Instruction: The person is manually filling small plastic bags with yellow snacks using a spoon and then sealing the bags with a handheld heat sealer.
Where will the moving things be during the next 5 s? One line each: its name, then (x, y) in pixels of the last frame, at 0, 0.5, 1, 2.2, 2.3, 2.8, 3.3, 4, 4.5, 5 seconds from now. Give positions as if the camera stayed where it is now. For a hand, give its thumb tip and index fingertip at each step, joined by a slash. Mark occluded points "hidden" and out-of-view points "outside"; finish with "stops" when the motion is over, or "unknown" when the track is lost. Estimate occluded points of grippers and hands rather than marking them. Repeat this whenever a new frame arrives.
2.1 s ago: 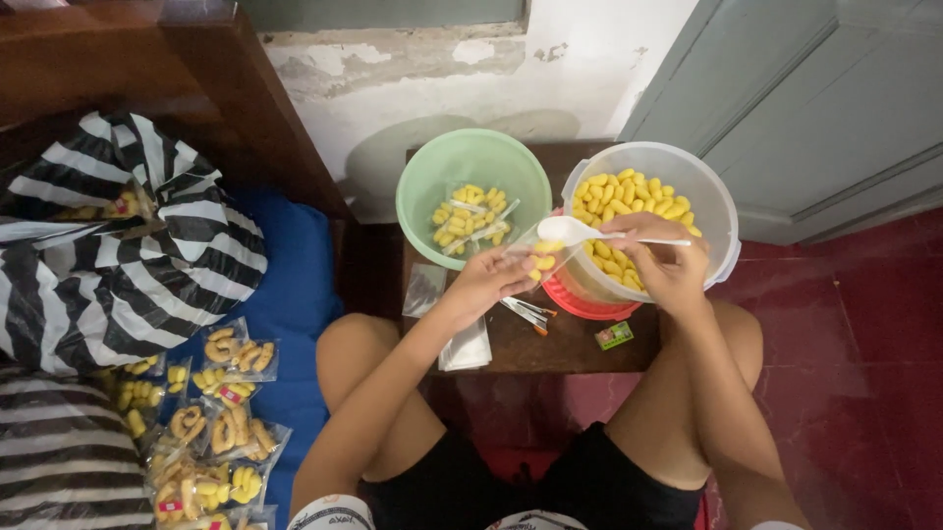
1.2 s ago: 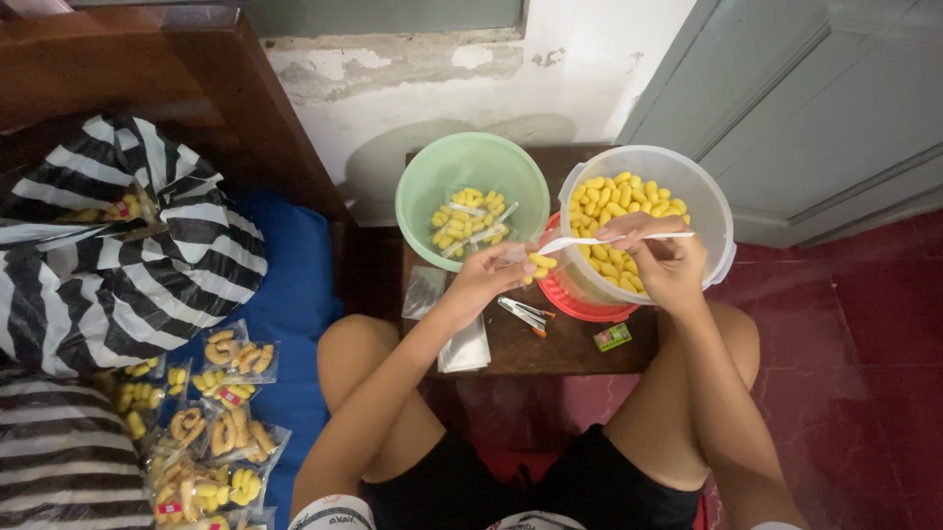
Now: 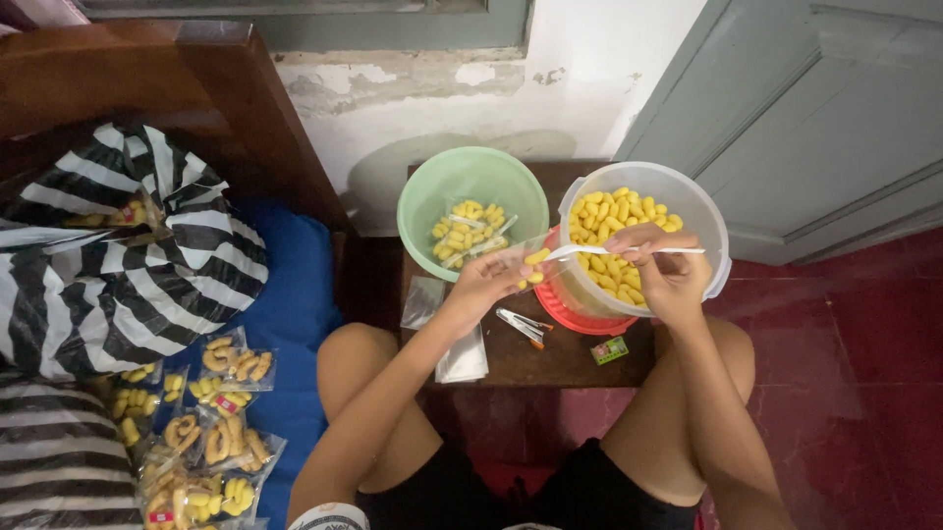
small clear bag of yellow snacks: (536, 265) (534, 261) (530, 260) (528, 262) (529, 262) (532, 263) (522, 240) (532, 226) (538, 233) (540, 236)
left hand: (531, 272)/(530, 253) (532, 274)/(531, 256) (527, 265)/(528, 255) (528, 272)/(531, 251) (530, 270)/(533, 249) (521, 261)/(526, 246) (506, 238)/(520, 223) (514, 228)/(525, 202) (526, 236)/(536, 213) (526, 239)/(538, 218)
right hand: (631, 248)/(644, 250) (616, 257)/(623, 263) (623, 259)/(637, 258) (615, 259)/(626, 259) (610, 262)/(623, 261) (631, 246)/(641, 242) (620, 242)/(601, 244) (625, 235)/(598, 238) (613, 241)/(616, 231) (623, 248)/(621, 234)

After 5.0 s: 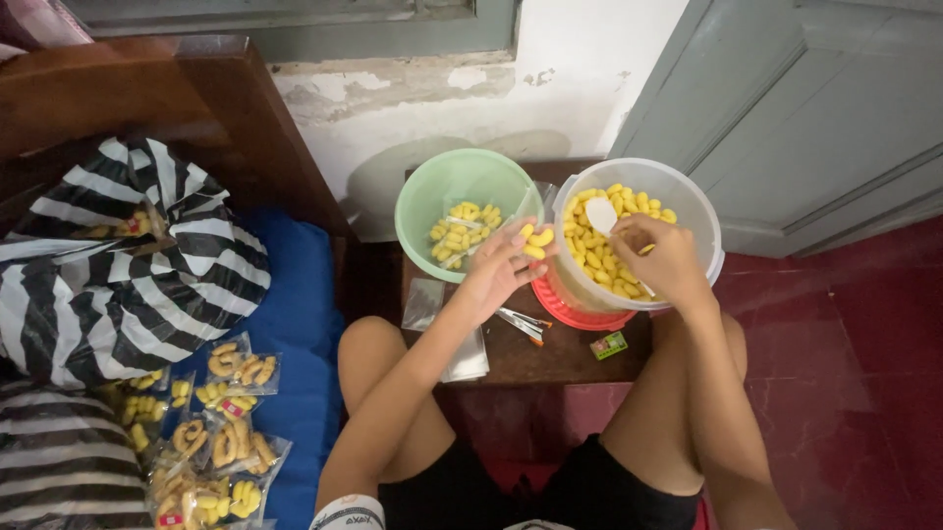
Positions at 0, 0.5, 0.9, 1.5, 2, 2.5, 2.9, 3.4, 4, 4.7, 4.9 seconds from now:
white plastic spoon: (620, 246) (624, 227) (625, 218) (620, 223) (619, 222) (629, 214) (634, 213) (639, 215) (635, 216) (622, 221) (615, 223)
small clear bag of yellow snacks: (536, 236) (540, 236) (535, 234) (531, 237) (530, 238) (530, 239) (531, 241) (526, 246) (517, 241) stops
left hand: (523, 239)/(535, 218) (526, 237)/(538, 218) (521, 235)/(531, 216) (515, 237)/(527, 219) (514, 239)/(527, 220) (514, 239)/(527, 221) (516, 242)/(528, 225) (515, 241)/(525, 232) (515, 242)/(519, 232) stops
right hand: (620, 246)/(617, 232) (630, 238)/(624, 217) (634, 230)/(655, 190) (618, 228)/(616, 223) (615, 224)/(620, 221) (638, 206)/(640, 201) (651, 199)/(653, 194) (654, 198)/(647, 201) (648, 201)/(638, 202) (621, 221)/(617, 219) (617, 222)/(607, 219)

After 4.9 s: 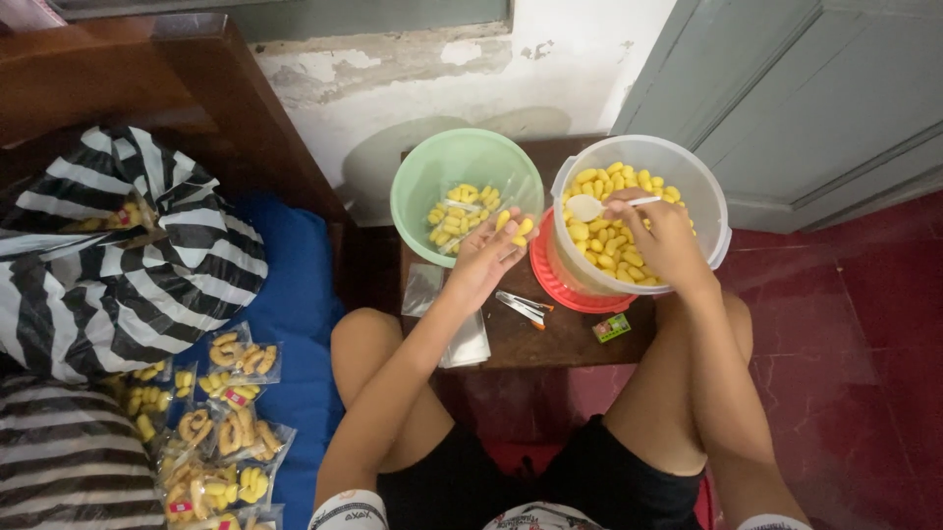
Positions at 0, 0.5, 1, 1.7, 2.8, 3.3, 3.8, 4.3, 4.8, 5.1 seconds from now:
white plastic spoon: (616, 203) (623, 201) (635, 196) (651, 189) (617, 216) (620, 220) (614, 223) (640, 212) (638, 211) (625, 247)
small clear bag of yellow snacks: (516, 222) (518, 225) (527, 231) (532, 242) (543, 249) (538, 251) (538, 245) (534, 245) (530, 228) (527, 227)
left hand: (511, 226)/(514, 209) (513, 227)/(516, 210) (531, 232)/(531, 218) (536, 245)/(533, 230) (540, 255)/(542, 236) (541, 251)/(537, 233) (535, 248)/(538, 231) (533, 246)/(537, 227) (523, 234)/(524, 216) (521, 229)/(521, 208)
right hand: (618, 202)/(608, 200) (631, 194)/(617, 194) (655, 180)/(634, 187) (684, 169)/(659, 177) (630, 216)/(615, 215) (638, 216)/(619, 218) (634, 220)/(618, 226) (662, 213)/(636, 212) (633, 210)/(617, 215) (615, 241)/(596, 239)

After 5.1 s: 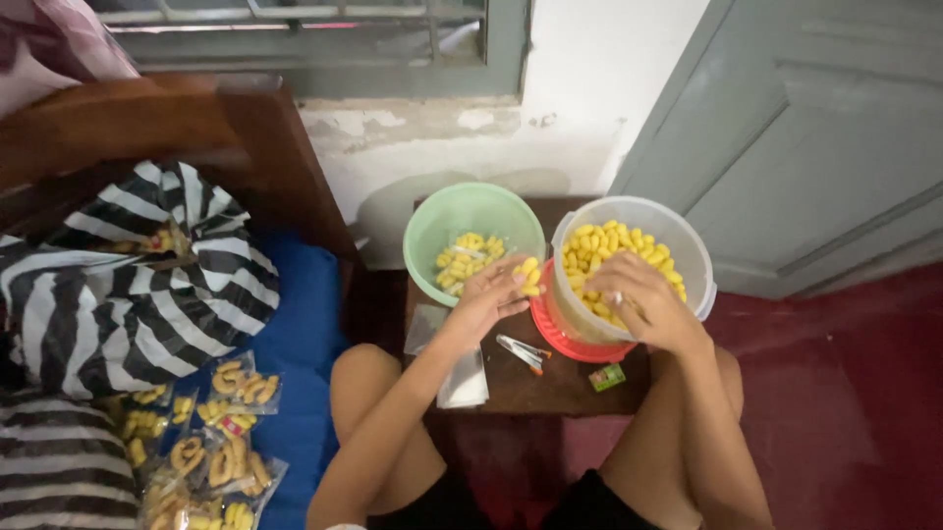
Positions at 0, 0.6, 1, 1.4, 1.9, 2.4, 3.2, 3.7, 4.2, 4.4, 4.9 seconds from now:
white plastic spoon: (619, 296) (612, 312) (609, 323) (608, 321) stops
small clear bag of yellow snacks: (529, 275) (527, 274) (527, 283) (524, 282) (523, 290) (523, 302) (541, 246) (551, 276) (550, 286) stops
left hand: (523, 277)/(524, 258) (536, 288)/(530, 258) (536, 283)/(537, 261) (536, 280)/(538, 268) (522, 270)/(529, 271) (524, 279)/(531, 281) (543, 223)/(549, 216) (556, 260)/(551, 256) (552, 268)/(552, 255) (538, 269)/(545, 252) (532, 266)/(542, 256)
right hand: (610, 290)/(593, 288) (608, 321)/(578, 295) (590, 379)/(572, 301) (591, 371)/(574, 305) (596, 329)/(578, 303) (604, 323)/(579, 299) (581, 280)/(580, 222) (564, 271)/(561, 256) (566, 269)/(561, 254) (577, 274)/(565, 266) (568, 280)/(558, 262)

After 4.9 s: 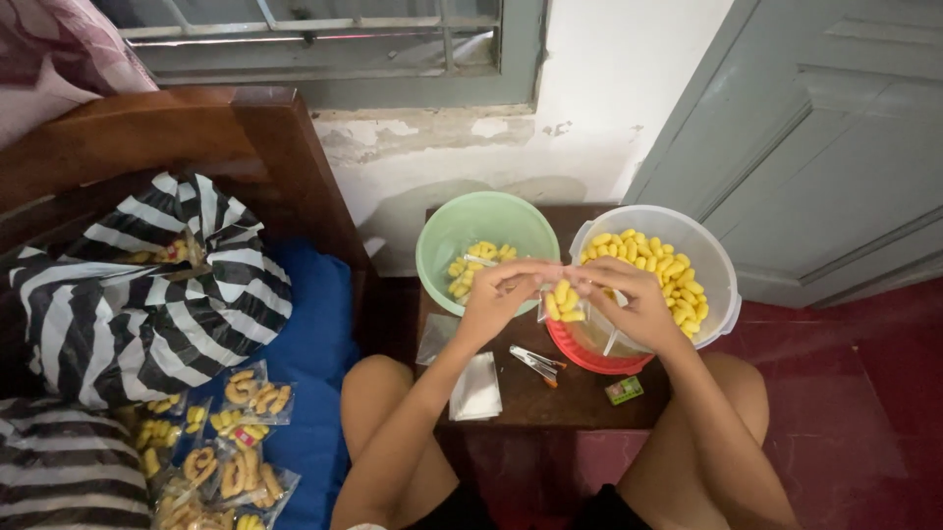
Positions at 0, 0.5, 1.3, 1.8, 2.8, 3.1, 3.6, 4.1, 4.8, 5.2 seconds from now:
left hand: (543, 277)/(553, 267) (550, 289)/(548, 263) (538, 289)/(548, 293) (545, 298)/(552, 292) (550, 292)/(528, 276) (549, 295)/(538, 288) (553, 300)/(541, 292) (541, 293)/(529, 283) (554, 311)/(557, 293) (546, 301)/(546, 288)
right hand: (579, 291)/(568, 273) (580, 291)/(572, 268) (589, 294)/(574, 287) (578, 298)/(582, 279) (577, 290)/(579, 281) (573, 297)/(564, 283) (577, 290)/(578, 290) (573, 294)/(568, 291) (578, 298)/(567, 309) (562, 299)/(559, 298)

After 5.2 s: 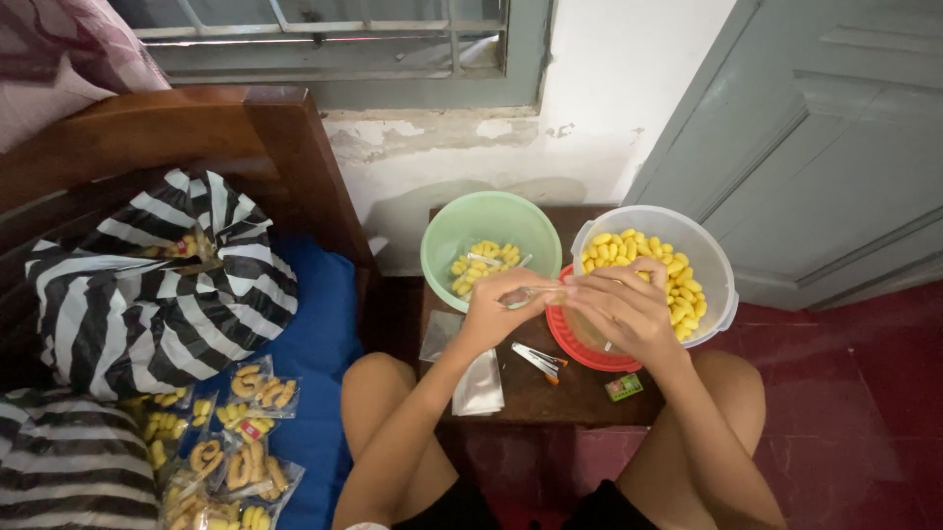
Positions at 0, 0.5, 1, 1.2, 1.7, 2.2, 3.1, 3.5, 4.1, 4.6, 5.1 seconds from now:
small clear bag of yellow snacks: (554, 293) (526, 270) (520, 269) (521, 269) (520, 269) (505, 268) (519, 306) (522, 303) stops
metal stapler with orange tip: (539, 361) (539, 361) (525, 353) (527, 353) (528, 357) (533, 335) (579, 286) (584, 286) stops
left hand: (552, 297)/(552, 284) (523, 274)/(525, 260) (519, 268)/(518, 257) (519, 267)/(520, 256) (517, 266)/(518, 255) (500, 256)/(496, 242) (526, 298)/(529, 287) (530, 300)/(536, 288) (541, 301)/(547, 291) (548, 308)/(551, 290) (547, 318)/(554, 300)
right hand: (568, 294)/(565, 294) (550, 442)/(554, 440) (529, 384)/(522, 360) (542, 393)/(530, 360) (547, 376)/(541, 349) (546, 373)/(527, 331) (571, 327)/(574, 279) (563, 326)/(582, 266) (558, 323)/(582, 273) (562, 321)/(590, 277) (559, 326)/(592, 274)

